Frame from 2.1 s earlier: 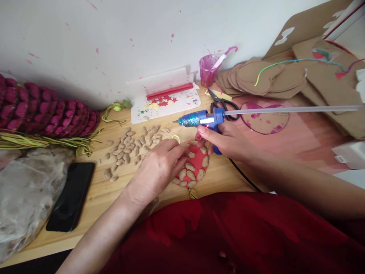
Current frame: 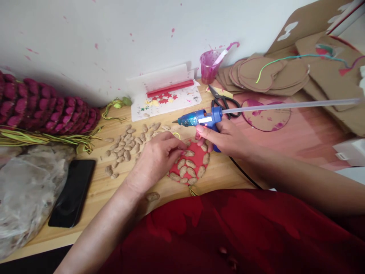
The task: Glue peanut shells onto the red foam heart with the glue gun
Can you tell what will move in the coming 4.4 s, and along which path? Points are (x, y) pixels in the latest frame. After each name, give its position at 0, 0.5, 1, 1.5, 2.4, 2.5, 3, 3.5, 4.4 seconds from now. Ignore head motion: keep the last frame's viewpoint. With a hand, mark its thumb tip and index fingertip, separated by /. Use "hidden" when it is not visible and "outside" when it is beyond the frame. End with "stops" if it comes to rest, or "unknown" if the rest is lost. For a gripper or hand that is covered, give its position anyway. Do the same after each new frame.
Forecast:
blue hot glue gun: (202, 119) (201, 121) (200, 121) (200, 120) (203, 118) (204, 117) (204, 119) (205, 119) (218, 123)
peanut shell: hidden hidden hidden hidden (178, 153) (178, 153) (178, 154) (178, 153) (161, 125)
left hand: (182, 148)/(186, 150) (186, 150)/(189, 151) (187, 150)/(189, 153) (185, 150)/(188, 153) (171, 154)/(175, 153) (172, 154)/(174, 153) (174, 155)/(174, 156) (174, 155)/(173, 157) (161, 129)/(159, 140)
right hand: (192, 128)/(199, 139) (192, 131)/(200, 140) (193, 130)/(199, 139) (192, 129)/(198, 138) (193, 126)/(200, 136) (193, 125)/(200, 134) (194, 128)/(201, 136) (196, 129)/(201, 137) (210, 135)/(208, 146)

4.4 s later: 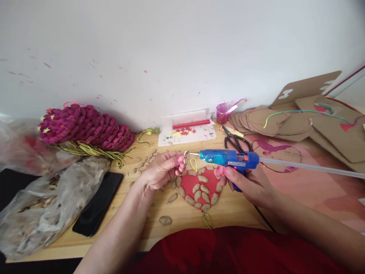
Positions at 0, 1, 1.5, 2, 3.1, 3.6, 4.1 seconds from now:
blue hot glue gun: (230, 159) (229, 161) (229, 161) (229, 161) (226, 161) (227, 165) (226, 166)
right hand: (224, 168)/(222, 178) (222, 170)/(224, 178) (220, 171)/(222, 179) (220, 171)/(223, 179) (220, 170)/(225, 180) (221, 173)/(222, 184) (219, 176)/(223, 186)

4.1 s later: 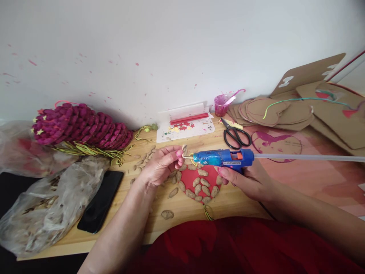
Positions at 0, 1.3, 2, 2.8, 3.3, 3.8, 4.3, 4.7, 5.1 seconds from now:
blue hot glue gun: (225, 158) (223, 151) (218, 145) (217, 146) stops
peanut shell: (184, 150) (183, 150) (194, 171) stops
left hand: (184, 151)/(180, 157) (184, 152)/(181, 156) (188, 174)/(188, 176) (190, 175)/(188, 176) stops
right hand: (219, 169)/(222, 179) (216, 159)/(223, 170) (210, 152)/(212, 160) stops

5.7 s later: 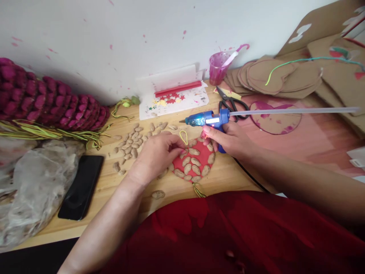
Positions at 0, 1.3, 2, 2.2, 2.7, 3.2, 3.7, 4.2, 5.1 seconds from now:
left hand: (180, 149)/(184, 149) (176, 151)/(184, 154) (184, 146)/(191, 148) (184, 158)/(196, 154) (189, 162)/(194, 156) (196, 163)/(193, 163) (196, 162)/(193, 162) (195, 162)/(192, 165) (197, 162)/(194, 161)

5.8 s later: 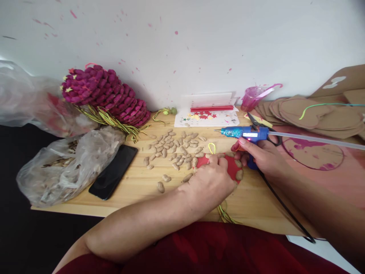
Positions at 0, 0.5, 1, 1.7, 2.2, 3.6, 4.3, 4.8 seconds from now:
left hand: (222, 174)/(220, 175) (223, 173)/(219, 176) (220, 173)/(219, 174) (211, 156)/(224, 153) (214, 169)/(224, 169) (219, 171)/(219, 170) (214, 164)/(224, 167) (225, 169)/(229, 173)

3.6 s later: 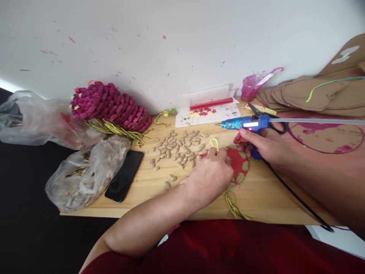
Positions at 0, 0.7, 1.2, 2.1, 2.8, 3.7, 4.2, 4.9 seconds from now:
blue hot glue gun: (248, 124) (249, 124) (250, 124) (251, 124) (275, 123) (269, 129) (268, 129) (270, 126)
peanut shell: (229, 168) (229, 168) (229, 168) (229, 167) (214, 130) stops
left hand: (223, 166)/(224, 165) (217, 159)/(228, 161) (228, 163)/(233, 167) (228, 165)/(228, 166) (216, 132)/(211, 138) stops
right hand: (236, 129)/(239, 139) (237, 126)/(241, 138) (236, 126)/(242, 137) (238, 125)/(241, 138) (264, 133)/(256, 146) (256, 140)/(254, 151) (256, 139)/(256, 152) (258, 136)/(259, 151)

